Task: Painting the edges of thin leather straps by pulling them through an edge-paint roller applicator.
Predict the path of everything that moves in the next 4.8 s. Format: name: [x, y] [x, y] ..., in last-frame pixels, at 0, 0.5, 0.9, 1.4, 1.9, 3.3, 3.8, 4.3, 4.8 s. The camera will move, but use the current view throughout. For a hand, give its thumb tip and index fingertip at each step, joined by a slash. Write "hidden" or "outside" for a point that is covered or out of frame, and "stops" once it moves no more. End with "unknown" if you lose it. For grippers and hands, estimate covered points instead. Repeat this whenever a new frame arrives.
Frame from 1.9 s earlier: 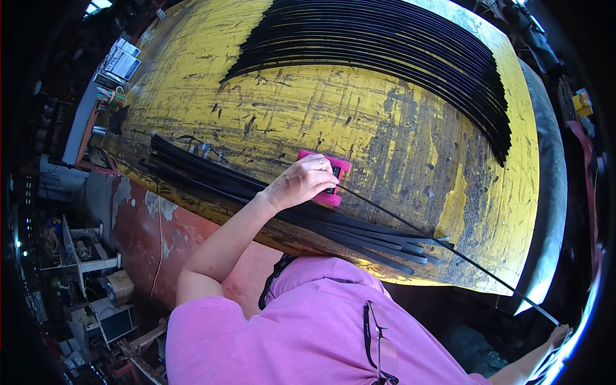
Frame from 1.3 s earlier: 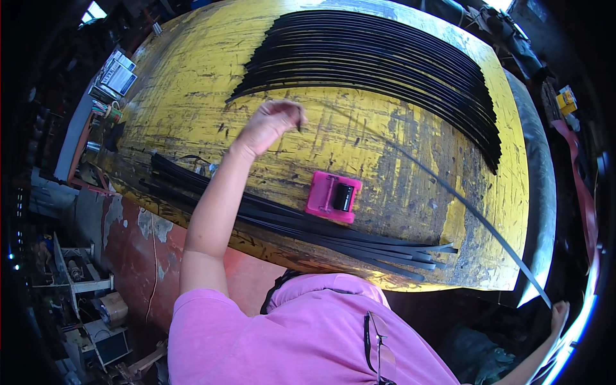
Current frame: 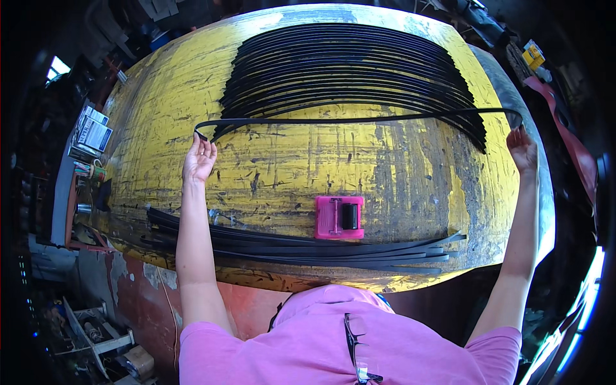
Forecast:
thin black leather strap: [356, 120] [351, 116] [342, 117] [329, 118] [329, 117] [349, 108] [352, 109] stops
left hand: [194, 135]/[196, 135] [225, 162]/[228, 159] [223, 164]/[204, 153] [221, 158]/[195, 143] [219, 149]/[195, 137] [212, 150]/[194, 137] stops
right hand: [523, 130]/[520, 125] [490, 179]/[487, 176] [421, 161]/[418, 154] [259, 160]/[255, 141] [257, 155]/[256, 134] [396, 137]/[406, 120] [421, 142]/[434, 131] [414, 132]/[432, 122] [429, 137]/[447, 130]

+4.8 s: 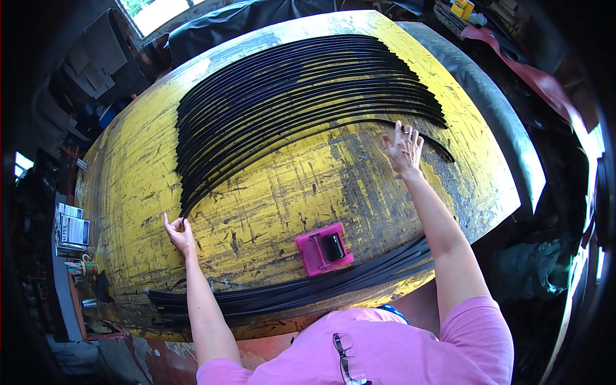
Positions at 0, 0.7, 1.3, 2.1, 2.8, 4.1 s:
left hand: [184, 220]/[164, 213] [184, 220]/[163, 213] [183, 221]/[163, 214] [183, 221]/[163, 214] [189, 217]/[166, 212] [310, 292]/[306, 283]
right hand: [386, 135]/[402, 120] [449, 157]/[458, 140] [450, 135]/[454, 117] [443, 149]/[460, 139] [439, 182]/[447, 170] [420, 240]/[417, 236]

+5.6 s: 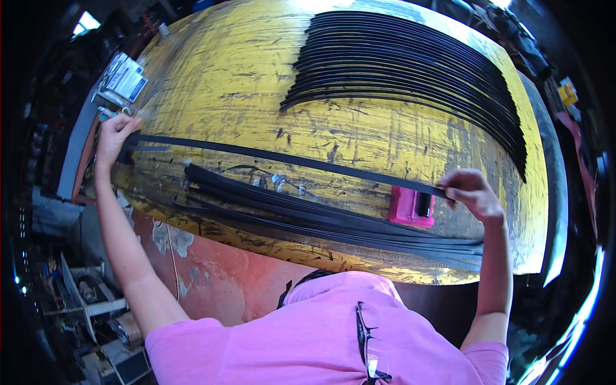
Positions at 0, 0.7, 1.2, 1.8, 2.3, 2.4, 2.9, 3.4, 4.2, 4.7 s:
thin black leather strap: [284, 158] [266, 174] [292, 178] [301, 181] [319, 186] [330, 188] [365, 197] [415, 206] [458, 222] [478, 233]
left hand: [136, 120]/[133, 129] [356, 177]/[361, 169] [405, 205]/[406, 200] [406, 208]/[410, 204] [413, 210]/[416, 206] stops
right hand: [448, 193]/[441, 186] [394, 189]/[390, 182] [418, 207]/[418, 203] [419, 212]/[421, 207] [434, 215]/[436, 211] [442, 217]/[445, 214] [480, 227]/[483, 224] [511, 239]/[514, 238] [543, 256]/[544, 255] [561, 270]/[562, 270]

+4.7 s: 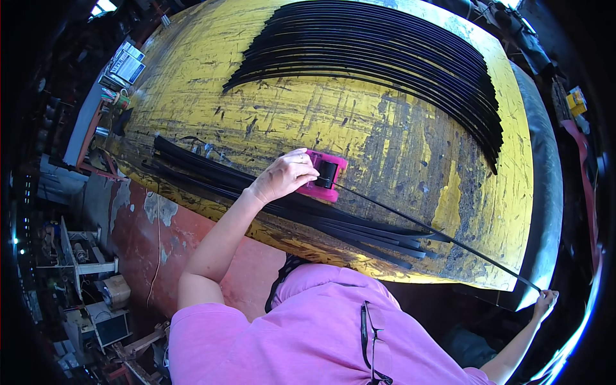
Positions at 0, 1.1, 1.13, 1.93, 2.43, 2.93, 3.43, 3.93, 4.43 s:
thin black leather strap: [424, 226] [461, 230] [460, 227] [333, 117] [350, 111] [366, 89] [350, 88] [351, 88] [344, 88]
left hand: [315, 178]/[314, 175] [322, 161]/[326, 159] [316, 152]/[321, 149] [179, 96]/[182, 95] [204, 88]/[209, 86] [225, 98]/[229, 96] [225, 107]/[219, 99] [233, 112]/[210, 93] [232, 98]/[212, 84]

